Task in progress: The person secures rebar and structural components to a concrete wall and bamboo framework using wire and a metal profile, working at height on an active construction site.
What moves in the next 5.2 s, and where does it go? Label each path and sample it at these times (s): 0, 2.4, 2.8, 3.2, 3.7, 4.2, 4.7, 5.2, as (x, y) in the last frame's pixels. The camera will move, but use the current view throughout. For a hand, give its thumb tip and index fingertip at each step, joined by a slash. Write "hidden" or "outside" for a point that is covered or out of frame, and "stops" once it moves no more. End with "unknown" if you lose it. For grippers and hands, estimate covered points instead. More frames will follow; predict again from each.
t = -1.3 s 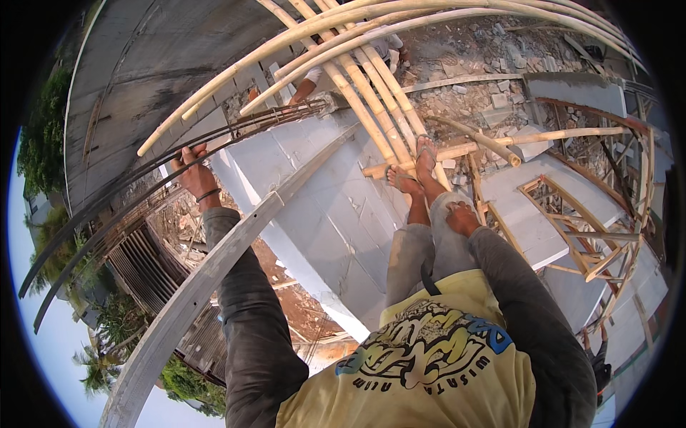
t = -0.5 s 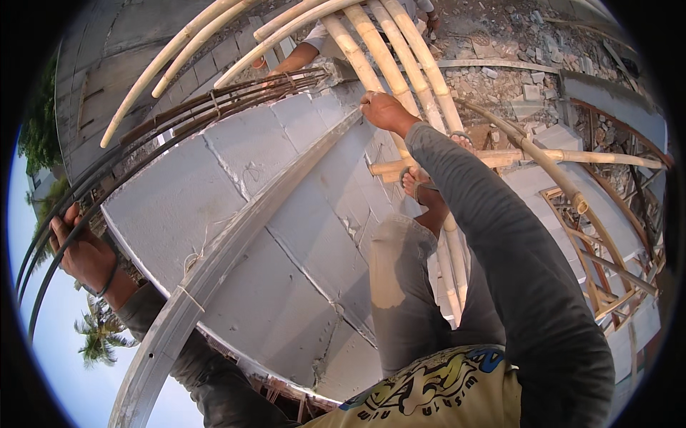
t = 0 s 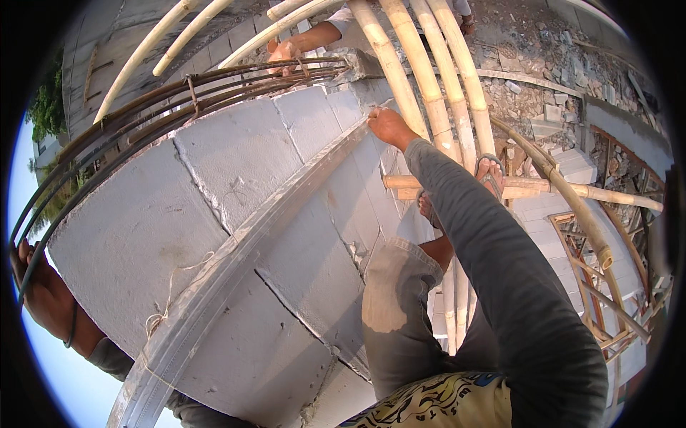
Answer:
bundle of dark steel rebar rods: (102, 148) hidden (96, 146) (47, 224) (40, 233) (38, 236) (34, 244) (27, 251)
right hand: (368, 120)/(370, 119) (272, 55)/(273, 49) (295, 34)/(299, 30) (476, 174)/(476, 168) (494, 315)/(507, 300) (492, 311)/(503, 298) (489, 313)/(502, 294) (496, 321)/(504, 303)

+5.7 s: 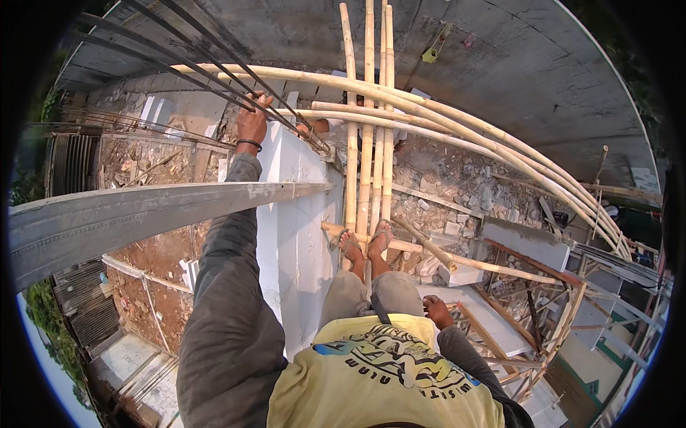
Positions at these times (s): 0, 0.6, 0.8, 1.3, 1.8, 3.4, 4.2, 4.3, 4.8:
bundle of dark steel rebar rods: (225, 81) (244, 84) stops
right hand: (425, 299)/(423, 300) (425, 318)/(424, 318) (421, 321)/(418, 320) stops

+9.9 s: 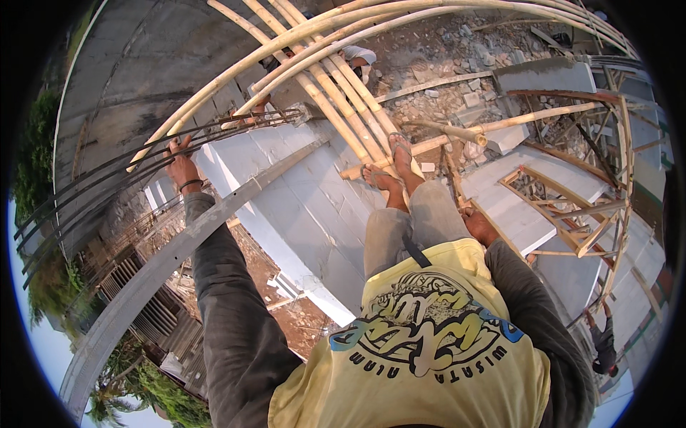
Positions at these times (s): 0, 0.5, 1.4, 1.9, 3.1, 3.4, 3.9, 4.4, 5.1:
right hand: (461, 215)/(460, 214) (420, 200)/(433, 188) (416, 188)/(428, 180) (418, 185)/(429, 177) (419, 190)/(429, 185) (448, 192)/(450, 196) (455, 215)/(455, 209) (454, 207)/(455, 208) (453, 208)/(454, 208)

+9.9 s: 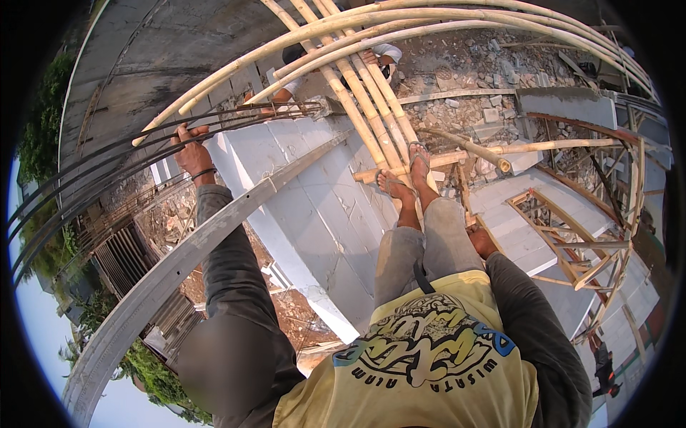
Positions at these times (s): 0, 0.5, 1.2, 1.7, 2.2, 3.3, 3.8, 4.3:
bundle of dark steel rebar rods: (171, 137) (173, 139) (191, 132) (180, 133) (184, 140) (164, 144) stops
left hand: (182, 128)/(187, 122) (181, 128)/(185, 123) (196, 130)/(193, 122) (185, 135)/(177, 125) (189, 138)/(182, 130) (196, 137)/(194, 124) (197, 135)/(198, 123) (193, 131)/(189, 124)
right hand: (465, 232)/(464, 231) (460, 235)/(460, 235) (461, 236)/(463, 235) (444, 196)/(443, 198) (211, 115)/(209, 101) (150, 132)/(163, 150) (158, 132)/(164, 147) (149, 136)/(161, 149)

